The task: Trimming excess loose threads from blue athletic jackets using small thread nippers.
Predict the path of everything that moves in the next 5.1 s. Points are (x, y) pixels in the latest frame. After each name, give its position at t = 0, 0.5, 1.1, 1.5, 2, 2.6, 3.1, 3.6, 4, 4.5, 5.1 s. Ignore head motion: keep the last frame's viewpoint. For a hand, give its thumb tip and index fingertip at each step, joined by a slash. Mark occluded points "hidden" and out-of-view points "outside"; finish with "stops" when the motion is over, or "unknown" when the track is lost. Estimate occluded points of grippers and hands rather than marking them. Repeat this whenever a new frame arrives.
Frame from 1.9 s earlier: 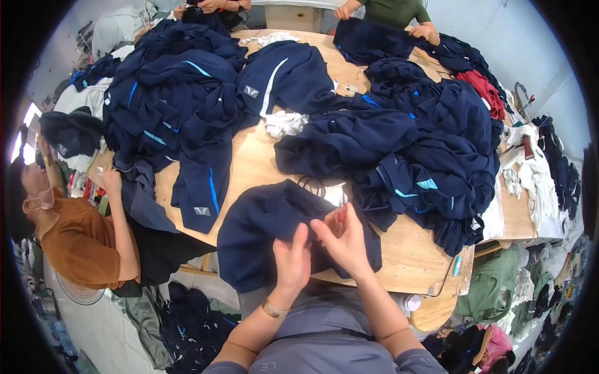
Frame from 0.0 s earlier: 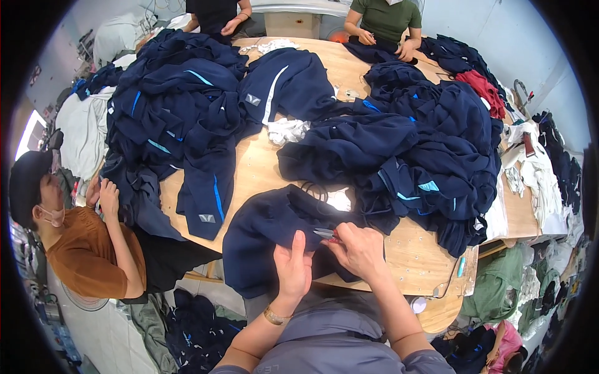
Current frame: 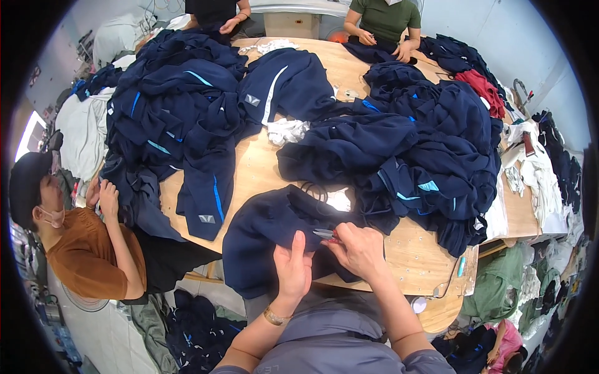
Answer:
red-handled thread nippers: (329, 235) (335, 236) (321, 271) (340, 239) (333, 244) (344, 232) (344, 230) (348, 224) (341, 243) (333, 240) (339, 242)
right hand: (326, 241)/(344, 238) (328, 247)/(346, 241) (303, 281)/(311, 275) (333, 247)/(343, 247) (328, 251)/(346, 249) (326, 237)/(334, 243) (329, 232)/(329, 234) (332, 235)/(331, 238) (320, 258)/(325, 257) (318, 243)/(328, 237) (328, 249)/(343, 249)

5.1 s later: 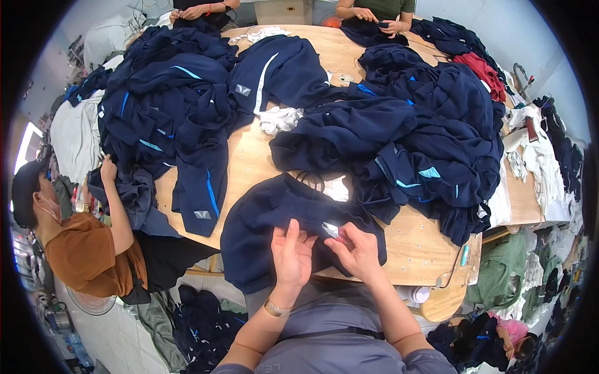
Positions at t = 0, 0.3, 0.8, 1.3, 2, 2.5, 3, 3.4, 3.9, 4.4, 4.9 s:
navy athletic garment with blue trim: (290, 221) (291, 222) (292, 222) (291, 223) (294, 222) (294, 220) (293, 221) (296, 225) (295, 228) (303, 230) (311, 228)
red-handled thread nippers: (337, 234) (329, 235) (330, 235) (328, 234) (345, 220) (322, 257) (346, 218) (334, 241) (366, 232) (387, 201) (395, 201)
left hand: (290, 222)/(296, 214) (293, 225)/(295, 216) (297, 226)/(295, 218) (297, 228)/(296, 219) (292, 222)/(299, 216) (304, 222)/(302, 217) (299, 224)/(304, 212) (306, 233)/(307, 225) (268, 248)/(262, 230) (276, 229)/(271, 233) (324, 237)/(321, 233)
right hand: (325, 242)/(341, 241) (322, 242)/(340, 239) (323, 241)/(341, 239) (320, 242)/(338, 239) (334, 225)/(345, 226) (317, 251)/(314, 242) (330, 218)/(337, 203) (323, 250)/(323, 245) (349, 234)/(347, 219) (371, 203)/(372, 218) (384, 200)/(381, 214)

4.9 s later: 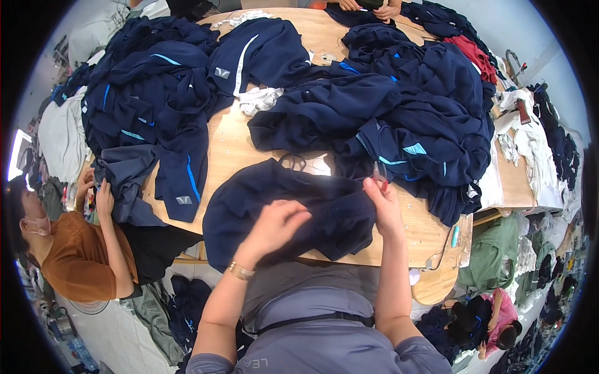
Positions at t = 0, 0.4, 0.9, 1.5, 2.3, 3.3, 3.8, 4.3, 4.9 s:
navy athletic garment with blue trim: (292, 208) (288, 212) (283, 215) (276, 223) (266, 221) (296, 204) (289, 205) stops
red-handled thread nippers: (380, 179) (381, 183) (369, 204) (372, 202) hidden (404, 172) (362, 184) (307, 215) (328, 198)
left hand: (306, 217)/(303, 213) (273, 200)/(259, 210) (267, 194)/(258, 177) (231, 254)/(227, 251) (257, 220)/(231, 196) (220, 237)/(220, 239) (265, 232)/(255, 234) (300, 262)/(293, 251) (240, 222)/(247, 228)
right hand: (368, 177)/(365, 192) (367, 183)/(370, 198) (360, 213)/(364, 206) (367, 208)/(370, 207) (314, 177)/(319, 162) (382, 172)/(382, 167) (338, 186)/(339, 183) (297, 227)/(301, 226) (310, 209)/(315, 211)

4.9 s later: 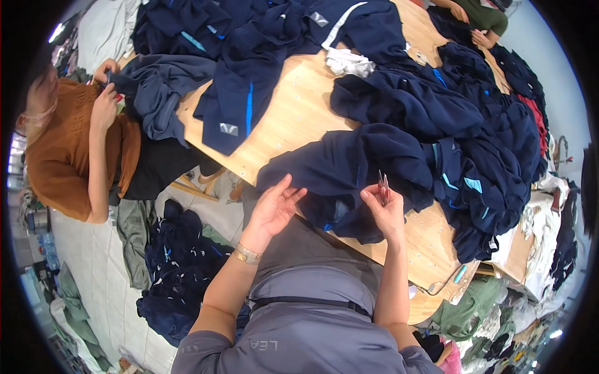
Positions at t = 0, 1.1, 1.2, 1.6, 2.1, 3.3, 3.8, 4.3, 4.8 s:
navy athletic garment with blue trim: (346, 182) (365, 176) (365, 175) (366, 175) (367, 176) (367, 175) (368, 175) (355, 178) (336, 176)
red-handled thread nippers: (384, 189) (344, 196) (343, 196) (347, 194) (344, 194) (350, 197) (349, 198) (382, 184) (336, 201)
left hand: (285, 176)/(289, 184) (304, 176)/(314, 188) (305, 176)/(315, 188) (305, 177)/(318, 187) (305, 176)/(319, 191) (304, 176)/(315, 192) (305, 175)/(313, 193) (281, 150)/(293, 140) (279, 208)/(282, 204)
right hand: (362, 192)/(365, 196) (333, 202)/(351, 203) (333, 202)/(351, 203) (336, 201)/(353, 204) (333, 201)/(351, 205) (338, 204)/(354, 204) (338, 204)/(357, 207) (370, 190)/(380, 196) (321, 205)/(340, 205)

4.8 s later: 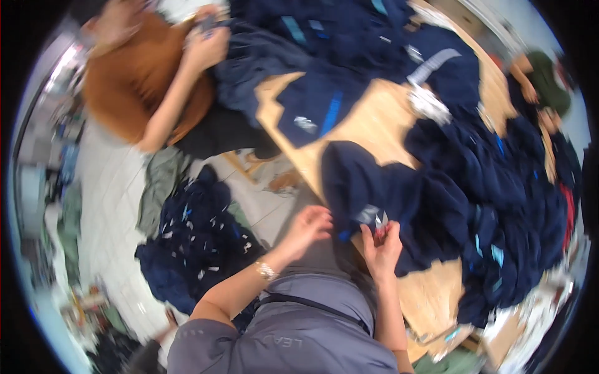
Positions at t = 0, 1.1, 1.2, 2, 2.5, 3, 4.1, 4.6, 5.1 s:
navy athletic garment with blue trim: (388, 206) (389, 190) (388, 190) (392, 188) (395, 212) (398, 207) (408, 211) stops
red-handled thread nippers: (381, 227) (398, 195) (400, 197) (423, 194) (468, 205) (429, 225) (449, 236) (393, 233) (394, 232)
left hand: (326, 214)/(329, 211) (363, 215)/(372, 235) (364, 212)/(376, 232) (377, 209)/(381, 222) (364, 184)/(381, 187) (365, 206)/(367, 207) (382, 222)/(377, 197) (383, 224)/(382, 192) (384, 228)/(385, 200)
right hand: (366, 226)/(383, 232) (385, 196)/(393, 192) (386, 198)/(396, 197) (403, 194)/(411, 199) (447, 195)/(448, 197) (410, 219)/(415, 225) (419, 230)/(429, 239) (384, 238)/(399, 238) (386, 238)/(397, 240)

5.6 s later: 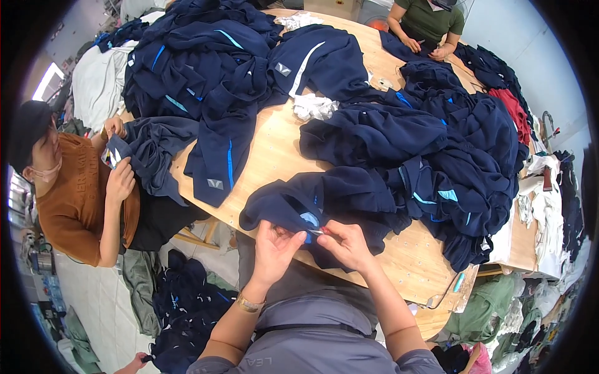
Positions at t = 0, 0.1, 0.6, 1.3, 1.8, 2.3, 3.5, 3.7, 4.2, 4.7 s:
navy athletic garment with blue trim: (323, 210) (323, 211) (323, 211) (323, 212) (322, 213) (323, 215) (318, 216) (314, 218) stops
red-handled thread nippers: (324, 233) (324, 233) (326, 229) (359, 210) (319, 235) (345, 210) (388, 213) (348, 208) (348, 212) (353, 209)
left hand: (304, 234)/(291, 215) (305, 236)/(291, 215) (305, 238)/(293, 217) (300, 236)/(291, 219) (299, 235)/(289, 220) (292, 228)/(278, 207) (258, 225)/(274, 220) (270, 233)/(287, 232) (290, 255)/(285, 259) (311, 258)/(303, 245)
right hand: (316, 239)/(329, 239) (315, 241)/(329, 240) (319, 236)/(333, 237) (338, 210)/(336, 213) (312, 241)/(328, 238) (335, 218)/(334, 220) (374, 209)/(365, 217) (325, 216)/(341, 226) stops

